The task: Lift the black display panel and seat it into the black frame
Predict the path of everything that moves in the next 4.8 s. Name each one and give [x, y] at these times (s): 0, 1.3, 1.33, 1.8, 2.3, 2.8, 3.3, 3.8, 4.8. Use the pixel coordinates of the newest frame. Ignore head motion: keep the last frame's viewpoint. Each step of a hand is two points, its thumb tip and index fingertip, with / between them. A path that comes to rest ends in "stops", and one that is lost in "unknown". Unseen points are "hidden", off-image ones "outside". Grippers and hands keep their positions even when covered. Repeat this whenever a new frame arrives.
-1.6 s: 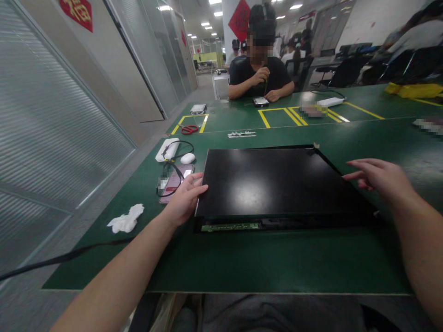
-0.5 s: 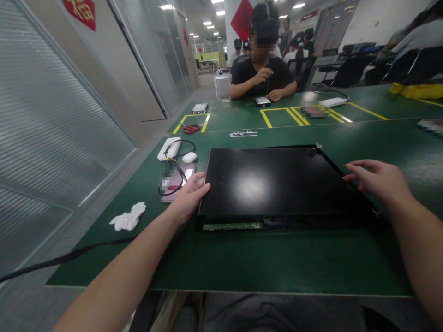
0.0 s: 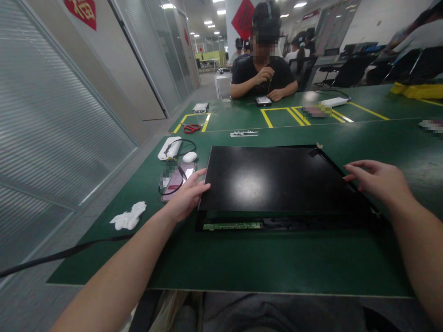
left hand: [213, 187]/[210, 172] [218, 192]/[213, 174] [218, 192]/[213, 174] [217, 191]/[214, 173] [216, 194]/[212, 181] [214, 195]/[212, 182] [216, 197]/[215, 180] [218, 218]/[222, 189] [211, 218]/[222, 196]

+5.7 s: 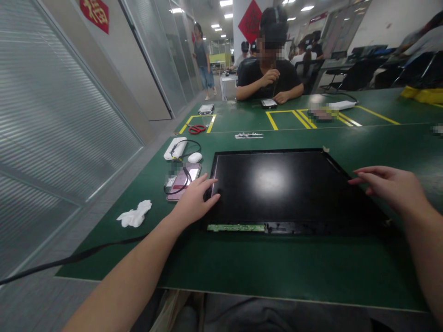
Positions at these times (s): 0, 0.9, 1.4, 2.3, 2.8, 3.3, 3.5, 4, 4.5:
black display panel: [282, 185] [282, 183] [282, 182] [282, 180] [282, 179] [282, 178] [282, 176] [281, 176] [283, 172]
left hand: [218, 195]/[217, 182] [211, 188]/[213, 170] [211, 184]/[207, 172] [218, 184]/[219, 174] [221, 188]/[221, 172] unknown

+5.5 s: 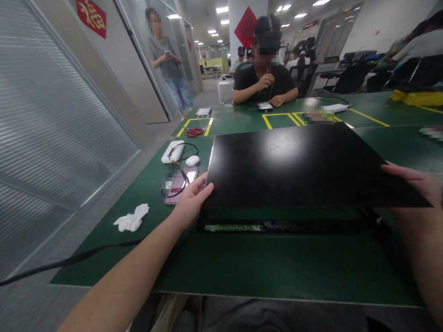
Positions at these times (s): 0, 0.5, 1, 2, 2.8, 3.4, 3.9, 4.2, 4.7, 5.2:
black display panel: [294, 167] [361, 152] [386, 153] [388, 156] [388, 156] [369, 147] [307, 162] [294, 168] [289, 146] [285, 163]
left hand: [215, 186]/[217, 172] [219, 196]/[222, 185] [222, 203]/[227, 193] [224, 205]/[229, 195] [224, 206]/[230, 198] [221, 199]/[221, 179] [211, 185]/[210, 171] [211, 189]/[214, 168] [212, 188]/[202, 161] [217, 196]/[208, 174]
right hand: [378, 173]/[387, 167] [403, 166]/[410, 158] [426, 168]/[436, 172] [397, 180]/[411, 174] [398, 179]/[411, 174] [409, 167]/[419, 163] [394, 166]/[379, 162] [370, 167]/[361, 164] [353, 178]/[351, 161] [347, 181]/[344, 165]

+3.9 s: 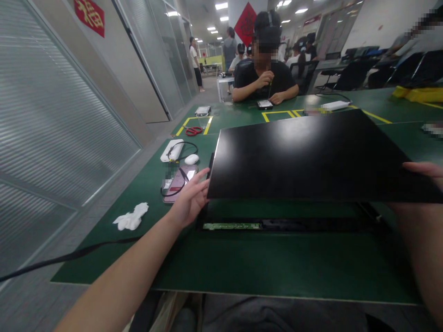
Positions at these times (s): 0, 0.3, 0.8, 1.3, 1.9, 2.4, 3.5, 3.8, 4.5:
black display panel: [306, 160] [293, 166] [288, 143] [283, 161] [283, 171] stops
left hand: [209, 183]/[208, 169] [209, 187]/[212, 167] [211, 187]/[201, 159] [216, 195]/[206, 173] [217, 199]/[208, 166] [218, 200]/[214, 169] [218, 201]/[215, 171] [218, 201]/[215, 170] [215, 199]/[210, 169]
right hand: [394, 163]/[379, 159] [370, 164]/[361, 161] [352, 176]/[351, 159] [347, 179]/[344, 163] [340, 180]/[338, 158] [341, 183]/[339, 166] [335, 186]/[336, 171] stops

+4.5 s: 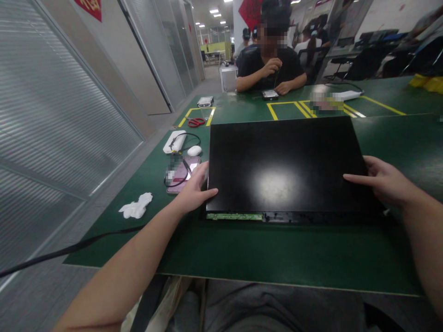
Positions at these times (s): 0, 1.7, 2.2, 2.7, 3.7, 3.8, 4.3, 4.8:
black display panel: [288, 164] [282, 175] [282, 175] [281, 176] [281, 176] [281, 176] [280, 173] [280, 172]
left hand: [218, 190]/[213, 160] [221, 192]/[218, 175] [221, 192]/[219, 175] [222, 192]/[220, 175] [211, 184]/[216, 173] [211, 183]/[216, 172] [210, 175]/[209, 165] [213, 177]/[208, 165]
right hand: [341, 177]/[346, 161] [335, 178]/[338, 169] [334, 179]/[341, 170] unknown

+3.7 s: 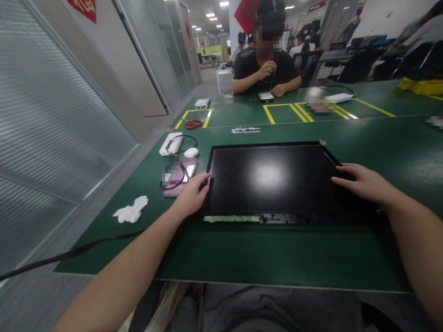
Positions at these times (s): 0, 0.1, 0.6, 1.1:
left hand: [208, 187]/[212, 175] [208, 185]/[213, 175] [207, 178]/[205, 167] [210, 180]/[205, 167]

